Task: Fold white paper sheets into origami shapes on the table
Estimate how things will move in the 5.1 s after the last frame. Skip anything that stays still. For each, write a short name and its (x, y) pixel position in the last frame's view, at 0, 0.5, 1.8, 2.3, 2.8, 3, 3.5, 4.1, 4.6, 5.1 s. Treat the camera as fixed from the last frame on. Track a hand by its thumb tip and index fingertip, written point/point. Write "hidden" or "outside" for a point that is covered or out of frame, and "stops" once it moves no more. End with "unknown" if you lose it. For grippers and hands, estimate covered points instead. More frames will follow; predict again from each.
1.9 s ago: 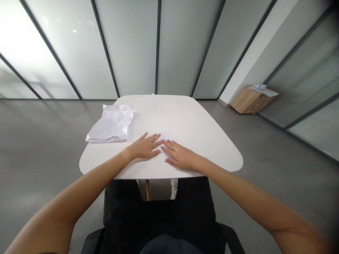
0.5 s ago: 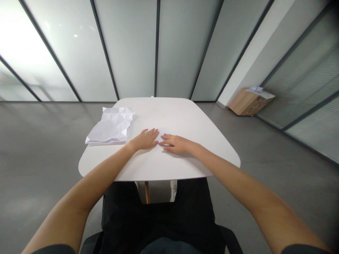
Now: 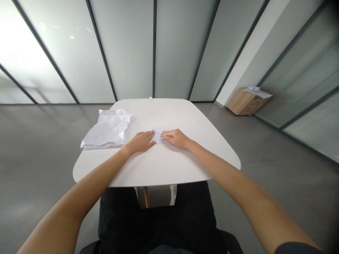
left hand: (155, 142)/(156, 134) (153, 135)/(155, 136) (148, 136)/(150, 135) (152, 136)/(151, 137) (149, 136)/(152, 136) (148, 137)/(150, 137) (147, 139)/(151, 139) (148, 140)/(151, 142) (148, 139)/(152, 138) (148, 139)/(154, 138)

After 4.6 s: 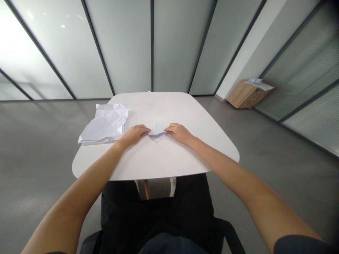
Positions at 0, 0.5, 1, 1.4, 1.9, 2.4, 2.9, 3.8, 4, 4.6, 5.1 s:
left hand: (146, 133)/(151, 133) (147, 133)/(152, 132) (144, 134)/(153, 134) (146, 135)/(153, 134) (146, 136)/(154, 134) (148, 142)/(153, 136) (154, 148)/(153, 136) (155, 149)/(157, 136) stops
right hand: (168, 132)/(164, 132) (168, 132)/(163, 131) (165, 134)/(160, 133) (167, 134)/(160, 133) (167, 137)/(159, 135) (166, 140)/(159, 137) (165, 140)/(159, 137) (165, 139)/(157, 137) (165, 140)/(157, 135) (170, 139)/(164, 135) (169, 140)/(162, 135)

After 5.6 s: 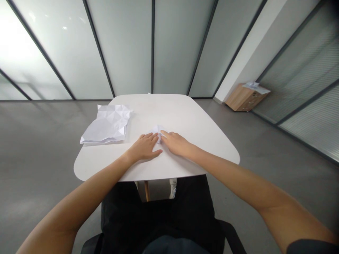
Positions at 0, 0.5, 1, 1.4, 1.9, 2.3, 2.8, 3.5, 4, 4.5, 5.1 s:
left hand: (162, 151)/(160, 138) (164, 153)/(160, 138) (161, 153)/(159, 138) (160, 153)/(159, 138) (158, 155)/(157, 141) (157, 157)/(159, 144) (157, 156)/(154, 137) (153, 136)/(152, 134) (151, 130)/(150, 132) (152, 128)/(153, 127) (150, 134)/(155, 132)
right hand: (167, 142)/(161, 138) (165, 144)/(161, 138) (173, 142)/(168, 137) (172, 143)/(163, 138) (172, 144)/(161, 141) (174, 145)/(162, 142) (175, 143)/(166, 136) (168, 136)/(165, 134) (167, 134)/(165, 132) (168, 128)/(167, 127) (168, 132)/(167, 130)

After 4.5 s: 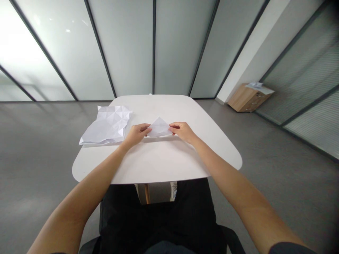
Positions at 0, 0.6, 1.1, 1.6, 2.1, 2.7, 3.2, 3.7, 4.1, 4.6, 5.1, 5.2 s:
small folded white origami paper: (160, 128) (160, 134) (160, 138) (160, 140) (160, 140) (161, 140) (161, 140) (160, 141) (159, 141) (161, 141) stops
left hand: (152, 129)/(153, 128) (150, 136)/(155, 133) (147, 136)/(153, 135) (147, 137)/(154, 137) (148, 138)/(154, 140) (149, 139)/(154, 140) (148, 140)/(153, 140) (150, 141)/(153, 141) (148, 141)/(153, 140) (162, 147)/(157, 140) (160, 148)/(162, 139) (160, 151)/(161, 139)
right hand: (168, 129)/(167, 129) (168, 134)/(167, 131) (170, 135)/(168, 136) (171, 136)/(167, 137) (173, 136)/(167, 139) (171, 137)/(168, 138) (173, 138)/(170, 138) (172, 140)/(169, 139) (169, 141)/(162, 137) (167, 141)/(163, 139) stops

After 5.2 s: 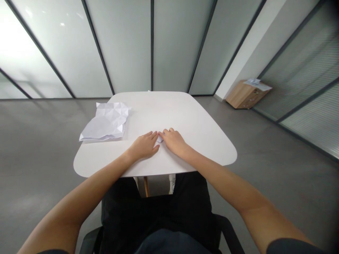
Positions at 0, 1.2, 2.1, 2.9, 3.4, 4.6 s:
small folded white origami paper: (159, 138) (161, 137) (160, 137) (159, 137) (158, 136) (158, 126)
left hand: (159, 146)/(159, 134) (161, 149)/(160, 136) (161, 150)/(156, 135) (154, 154)/(158, 141) (155, 154)/(157, 140) (151, 126)/(152, 128)
right hand: (164, 138)/(160, 135) (172, 138)/(165, 133) (168, 142)/(167, 132) (165, 148)/(161, 140) (166, 146)/(163, 137) (166, 130)/(162, 127)

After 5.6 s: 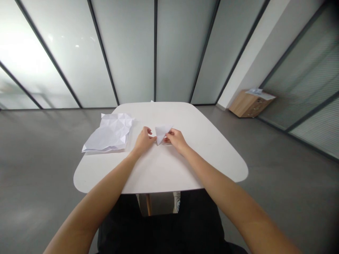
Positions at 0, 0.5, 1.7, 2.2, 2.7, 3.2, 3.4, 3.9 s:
left hand: (156, 137)/(153, 131) (165, 142)/(160, 133) (156, 134)/(158, 130) (162, 137)/(159, 131) (162, 138)/(160, 129) (162, 137)/(160, 128) (163, 139)/(160, 129) (165, 147)/(161, 130)

